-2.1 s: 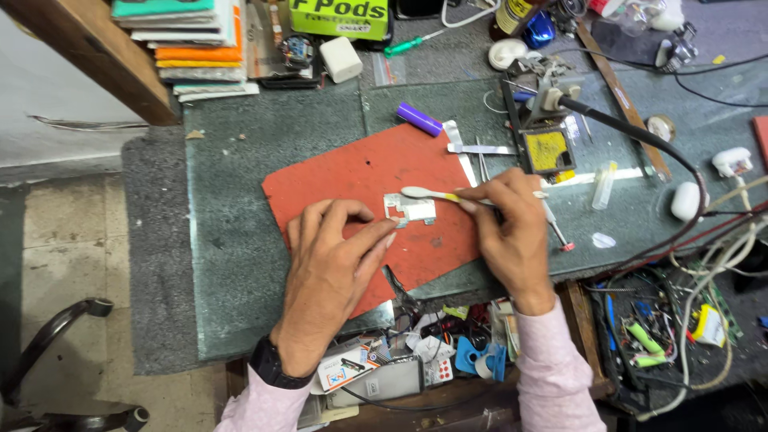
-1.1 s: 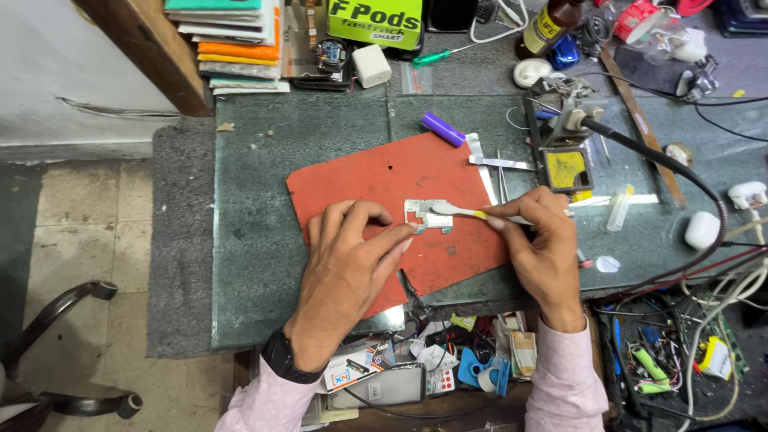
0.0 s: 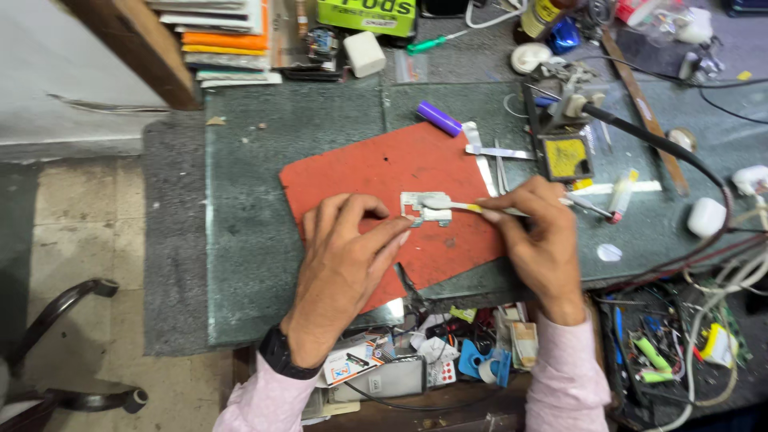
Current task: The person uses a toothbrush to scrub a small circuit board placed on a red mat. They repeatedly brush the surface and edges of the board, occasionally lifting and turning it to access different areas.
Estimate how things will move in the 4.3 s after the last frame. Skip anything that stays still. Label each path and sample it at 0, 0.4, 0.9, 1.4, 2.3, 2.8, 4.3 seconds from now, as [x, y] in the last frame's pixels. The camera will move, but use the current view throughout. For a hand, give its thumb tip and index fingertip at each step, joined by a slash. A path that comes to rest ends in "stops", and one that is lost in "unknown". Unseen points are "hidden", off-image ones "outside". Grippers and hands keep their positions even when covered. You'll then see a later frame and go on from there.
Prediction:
right hand: [482, 214]/[479, 202] [494, 204]/[490, 192] [493, 209]/[488, 197] [493, 218]/[487, 207] [493, 212]/[488, 202] [495, 210]/[489, 198] [480, 209]/[470, 196]

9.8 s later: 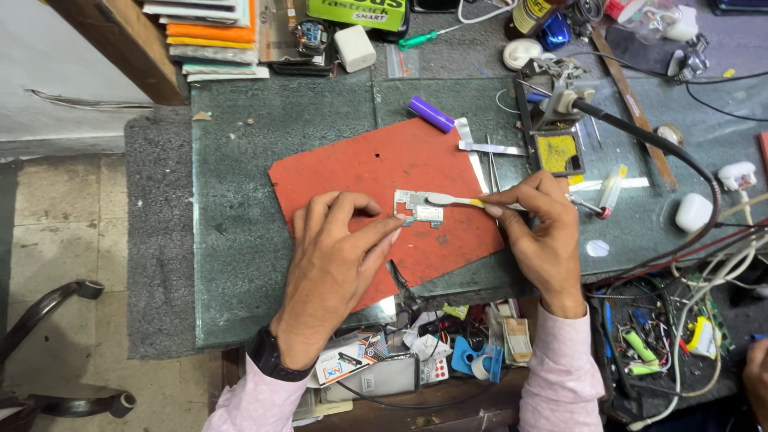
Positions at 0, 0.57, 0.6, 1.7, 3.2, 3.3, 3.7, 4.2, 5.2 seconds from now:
white and yellow toothbrush: [494, 205] [488, 201] [485, 200] [461, 199] stops
right hand: [484, 207]/[480, 193] [479, 203]/[474, 192] [480, 200]/[476, 188] [461, 202]/[458, 192] [457, 205]/[451, 196] [463, 201]/[457, 192] [465, 207]/[455, 196] [464, 213]/[456, 203] [468, 209]/[461, 203]

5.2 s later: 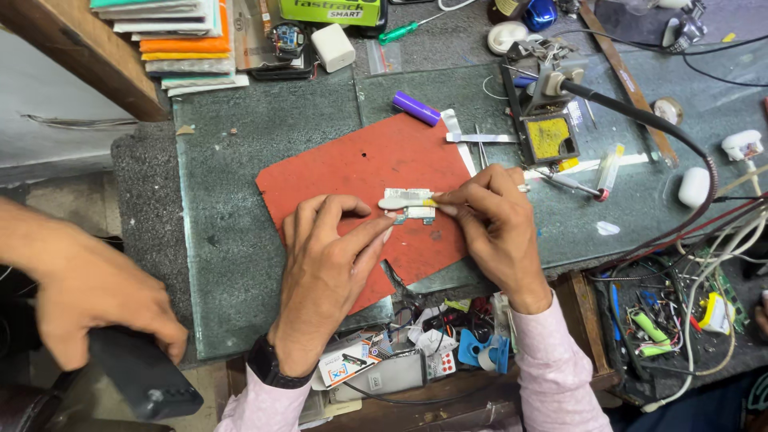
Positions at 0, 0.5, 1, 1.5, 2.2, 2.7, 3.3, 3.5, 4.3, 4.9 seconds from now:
white and yellow toothbrush: [449, 202] [454, 197] [461, 194] [467, 197] [450, 201] [456, 197] [458, 203] [469, 194] [478, 194] [482, 196]
right hand: [458, 206]/[450, 200] [461, 203]/[452, 193] [461, 195]/[453, 186] [460, 199]/[451, 188] [459, 205]/[448, 196] [466, 203]/[454, 193] [466, 206]/[456, 198] [472, 196]/[463, 187] [471, 195]/[463, 185] [477, 196]/[470, 184]

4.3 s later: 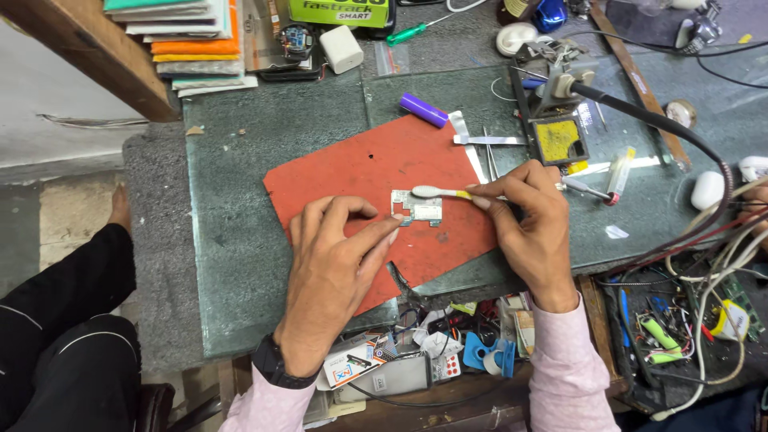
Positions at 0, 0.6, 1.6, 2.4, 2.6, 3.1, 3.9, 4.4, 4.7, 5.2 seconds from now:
white and yellow toothbrush: [481, 196] [485, 198] [493, 202] [482, 203] [476, 200] [472, 199] [468, 196] [462, 194] [457, 196] [465, 196]
right hand: [474, 196]/[466, 186] [480, 197]/[474, 185] [490, 205]/[481, 196] [480, 208]/[474, 199] [483, 204]/[475, 195] [481, 201]/[474, 189] [474, 199]/[460, 189] [467, 197]/[454, 188] stops

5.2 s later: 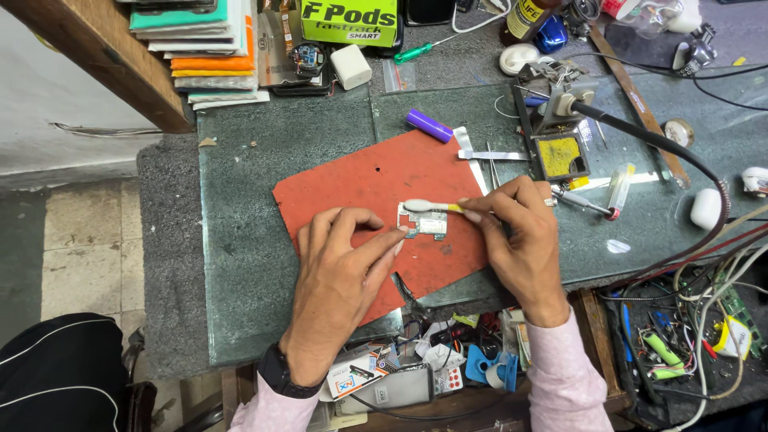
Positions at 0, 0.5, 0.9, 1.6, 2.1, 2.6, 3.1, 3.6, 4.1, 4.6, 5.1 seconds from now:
right hand: [470, 210]/[464, 201] [468, 214]/[459, 206] [478, 211]/[471, 202] [468, 220]/[459, 210] [474, 213]/[468, 204] [478, 213]/[470, 205] [474, 225]/[462, 214] [478, 223]/[472, 215] [484, 219]/[477, 212] [482, 215]/[474, 205] [480, 209]/[471, 202]

